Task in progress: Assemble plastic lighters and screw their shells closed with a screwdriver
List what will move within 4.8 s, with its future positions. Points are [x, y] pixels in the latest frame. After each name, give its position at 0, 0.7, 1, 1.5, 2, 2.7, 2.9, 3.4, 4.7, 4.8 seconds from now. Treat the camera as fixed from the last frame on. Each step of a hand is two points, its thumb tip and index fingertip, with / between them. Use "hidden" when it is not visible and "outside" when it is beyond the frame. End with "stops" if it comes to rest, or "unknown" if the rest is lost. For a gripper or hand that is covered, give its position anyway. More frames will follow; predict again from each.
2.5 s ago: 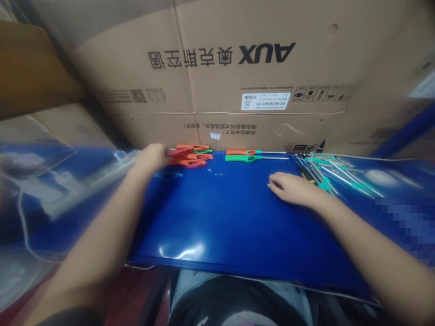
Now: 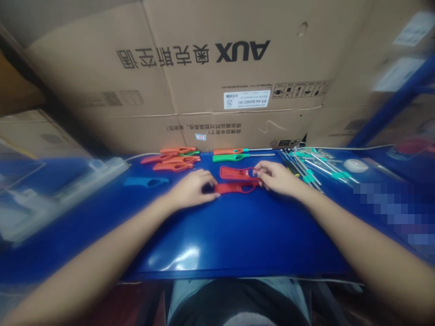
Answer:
red plastic lighter shell half: [239, 174] [251, 223] [242, 211] [241, 212] [239, 210] [240, 209] [240, 209] [240, 209] [238, 206] [238, 206]
left hand: [219, 195]/[216, 188] [222, 207]/[219, 196] [222, 206]/[220, 195] [224, 201]/[223, 192] [220, 202]/[221, 191] [222, 200]/[227, 191] [223, 197]/[230, 192] [226, 202]/[235, 195] [231, 213]/[234, 204] [231, 213]/[234, 204]
right hand: [258, 174]/[254, 176] [265, 201]/[260, 203] [260, 203]/[257, 197] [255, 199]/[255, 201] [259, 204]/[257, 203] [257, 202]/[255, 201] [255, 200]/[254, 200] [257, 200]/[256, 201] [315, 155]/[318, 155] [316, 153]/[320, 153]

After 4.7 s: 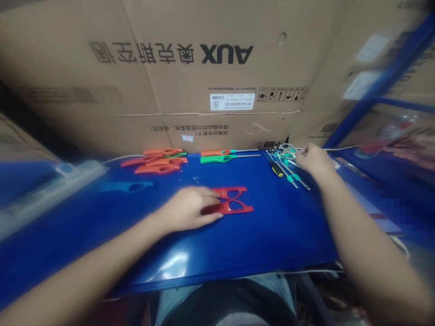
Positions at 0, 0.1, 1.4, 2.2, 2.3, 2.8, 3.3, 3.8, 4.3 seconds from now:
metal lighter tube with green collar and wires: [299, 156] [300, 154] [268, 158] [253, 192] [253, 194] [254, 206] [255, 210] [254, 200] [253, 203]
left hand: [219, 216]/[222, 206] [219, 215]/[222, 206] [215, 217]/[215, 200] [212, 194]/[216, 188] [212, 195]/[216, 190] [216, 209]/[222, 209] [217, 210]/[221, 207] [214, 209]/[221, 206] [214, 207]/[219, 206]
right hand: [296, 156]/[299, 155] [298, 154]/[300, 154] [264, 161]/[267, 163] [246, 198]/[252, 198] [247, 202]/[251, 202] [251, 212]/[251, 212] [254, 214]/[249, 214] [250, 205]/[248, 207] [252, 205]/[248, 211]

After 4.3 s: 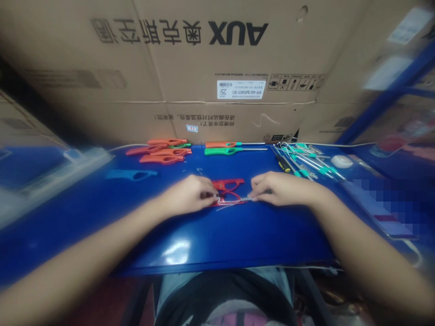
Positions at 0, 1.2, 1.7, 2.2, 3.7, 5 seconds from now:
right hand: [256, 199]/[252, 205] [243, 199]/[245, 199] [233, 204]/[233, 205] [236, 202]/[236, 201] stops

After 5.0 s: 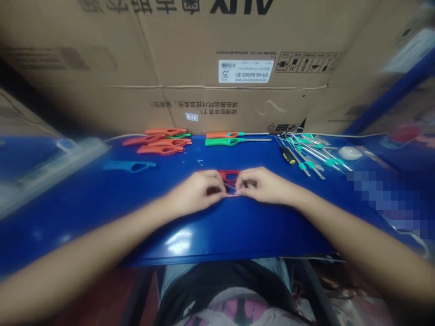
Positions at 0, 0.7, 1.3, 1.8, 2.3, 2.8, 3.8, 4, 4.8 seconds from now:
metal lighter tube with green collar and wires: hidden hidden hidden hidden [251, 192] [252, 190] [254, 187] [254, 186] [266, 183]
left hand: [225, 195]/[227, 196] [228, 196]/[225, 196] [221, 194]/[225, 192] [227, 201]/[225, 193] [226, 204]/[228, 189] [226, 203]/[228, 190] [223, 197]/[227, 189] [224, 194]/[227, 189] [225, 193]/[227, 184]
right hand: [237, 193]/[238, 194] [237, 196]/[238, 197] [237, 194]/[237, 197] [238, 197]/[239, 197] [244, 195]/[245, 196] [240, 190]/[239, 195] [252, 189]/[239, 183] [251, 187]/[242, 186] [270, 154]/[267, 155]

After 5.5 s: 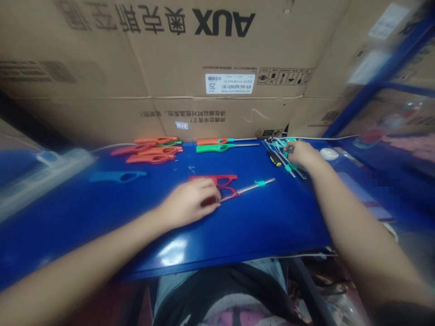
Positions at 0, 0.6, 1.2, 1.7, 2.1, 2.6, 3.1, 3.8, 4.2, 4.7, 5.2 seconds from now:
small green plastic trigger: hidden [284, 146] [242, 165] [242, 175] [238, 175] [225, 192] [224, 192] stops
right hand: [291, 159]/[283, 154] [273, 150]/[276, 147] [236, 170]/[237, 163] [247, 175]/[243, 168] [244, 179]/[246, 179] [235, 193]/[234, 195] [234, 193]/[233, 197] [234, 196]/[235, 200] stops

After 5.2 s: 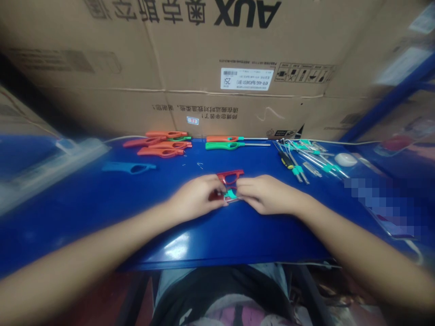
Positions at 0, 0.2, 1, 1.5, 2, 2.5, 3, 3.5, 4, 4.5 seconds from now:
red plastic lighter shell half: [220, 196] [220, 196] [221, 195] [222, 195] [222, 194] [224, 193] [224, 193] [225, 196] [228, 192] [230, 191]
small green plastic trigger: [230, 194] [231, 194] [230, 196] [232, 198] [230, 196] [233, 192] [233, 192] [235, 194] [237, 191] [239, 190]
left hand: [226, 202]/[225, 197] [226, 202]/[224, 196] [230, 202]/[232, 188] [230, 200]/[231, 197] [231, 200]/[232, 196] [227, 194]/[231, 194] [226, 194]/[233, 193] [228, 196]/[232, 199] [226, 194]/[233, 190] [224, 197]/[233, 192]
right hand: [242, 197]/[242, 203] [243, 196]/[244, 202] [240, 200]/[237, 201] [240, 202]/[231, 192] [235, 201]/[232, 196] [239, 195]/[241, 193] [237, 193]/[242, 193] [239, 197]/[244, 195] [242, 192]/[247, 190] [244, 176]/[243, 169]

